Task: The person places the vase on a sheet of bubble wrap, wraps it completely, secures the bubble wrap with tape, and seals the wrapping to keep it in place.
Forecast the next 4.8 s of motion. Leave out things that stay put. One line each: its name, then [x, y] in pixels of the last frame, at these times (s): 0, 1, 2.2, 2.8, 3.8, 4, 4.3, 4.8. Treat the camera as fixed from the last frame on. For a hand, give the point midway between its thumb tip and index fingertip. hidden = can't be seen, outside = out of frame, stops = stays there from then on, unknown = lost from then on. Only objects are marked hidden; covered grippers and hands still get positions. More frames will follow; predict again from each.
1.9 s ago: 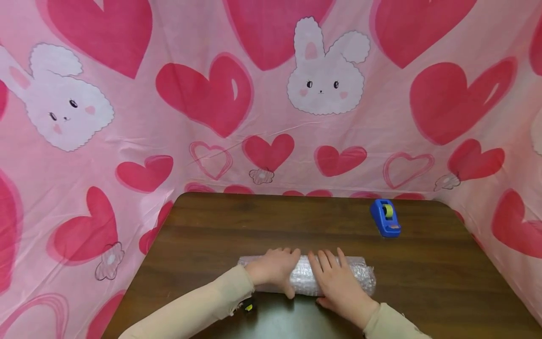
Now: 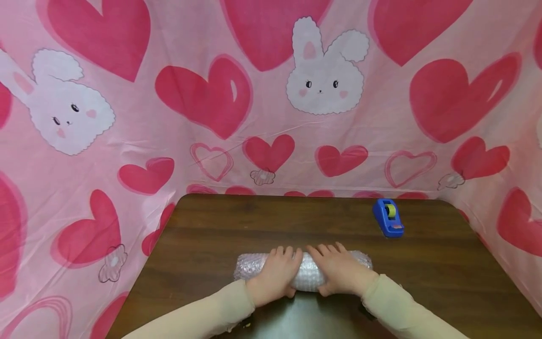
bubble-wrapped vase: [304, 271] [305, 275] [304, 269] [304, 262] stops
left hand: [296, 275] [299, 273] [299, 271] [298, 267] [297, 264] stops
right hand: [314, 274] [311, 282] [311, 274] [311, 267] [313, 266] [314, 264] [314, 262] [319, 244]

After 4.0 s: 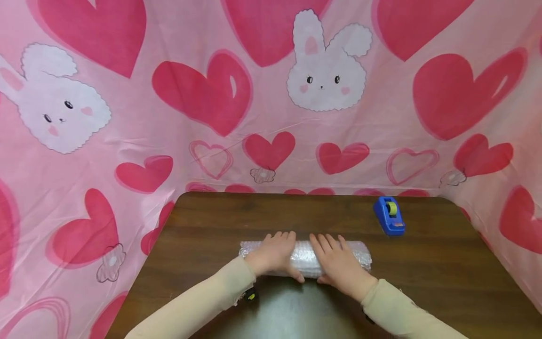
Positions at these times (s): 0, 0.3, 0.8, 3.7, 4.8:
right hand: [315, 263] [315, 261] [320, 243] unknown

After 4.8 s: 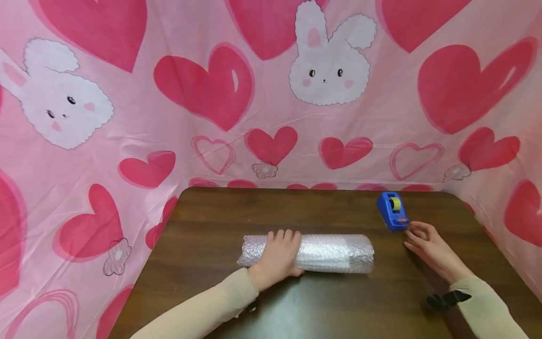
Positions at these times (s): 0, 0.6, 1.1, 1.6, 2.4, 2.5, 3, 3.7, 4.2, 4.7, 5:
strip of clear tape: hidden hidden hidden hidden hidden [396, 226] [380, 212] [334, 213] [311, 222] [307, 232] [307, 235]
right hand: [412, 231] [412, 228] [408, 225] [405, 227] [402, 228] [400, 227] [381, 211] [334, 208] [311, 216] [307, 229] [307, 234]

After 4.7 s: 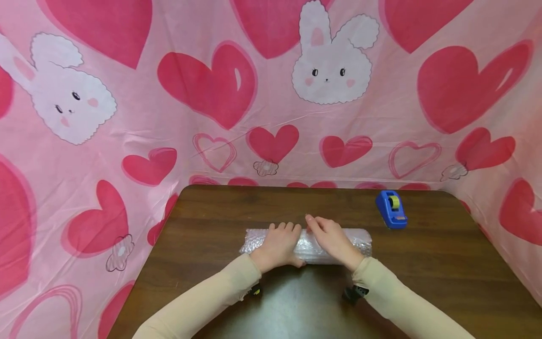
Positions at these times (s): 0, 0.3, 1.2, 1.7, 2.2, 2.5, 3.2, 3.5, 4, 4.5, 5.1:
left hand: [302, 251] [302, 250] [311, 245] [309, 242] [309, 242] [309, 241] [310, 241] [309, 241] [309, 242] [309, 243] [301, 240]
right hand: [308, 226] [309, 231] [314, 236] [313, 248] [312, 257] [313, 259] [316, 263] [318, 260] [313, 236] [315, 242] [322, 240]

